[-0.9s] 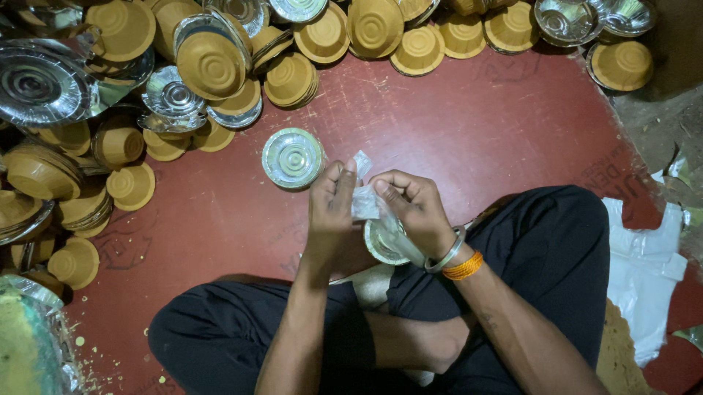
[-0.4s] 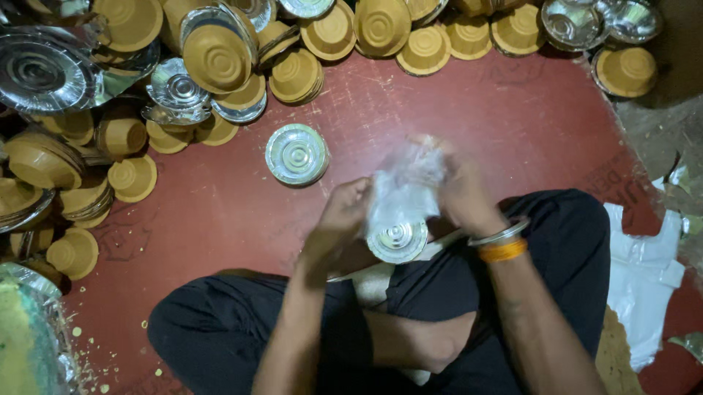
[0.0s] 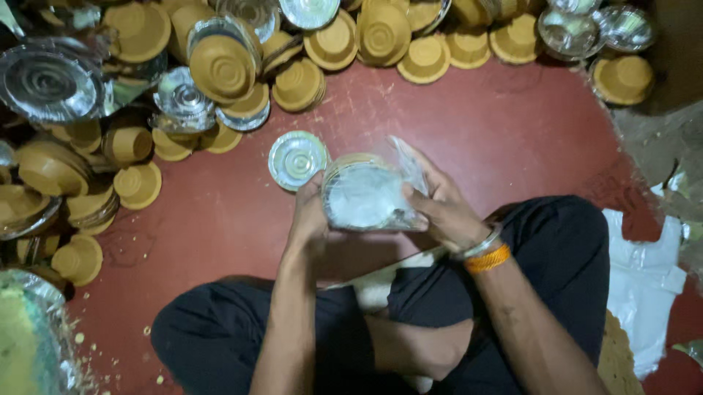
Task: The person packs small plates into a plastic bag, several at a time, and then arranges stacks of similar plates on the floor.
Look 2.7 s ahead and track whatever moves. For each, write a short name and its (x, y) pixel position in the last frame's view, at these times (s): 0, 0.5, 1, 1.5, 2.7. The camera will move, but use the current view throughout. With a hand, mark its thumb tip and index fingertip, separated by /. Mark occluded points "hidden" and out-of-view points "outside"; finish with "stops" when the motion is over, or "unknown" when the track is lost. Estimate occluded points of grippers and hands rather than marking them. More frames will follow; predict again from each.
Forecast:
clear plastic bag: (380, 195) (386, 191) (371, 211) (377, 209) (385, 209)
stack of small foil-lined paper plates: (360, 192) (376, 188) (370, 223) hidden (386, 225)
left hand: (333, 178)/(343, 177) (352, 184)/(350, 186) (368, 185)/(370, 189) (399, 184)/(380, 195) (373, 190)/(372, 182)
right hand: (397, 196)/(394, 150) (430, 208)/(428, 202) (388, 201)/(382, 193) (370, 225)/(367, 211) (385, 203)/(379, 189)

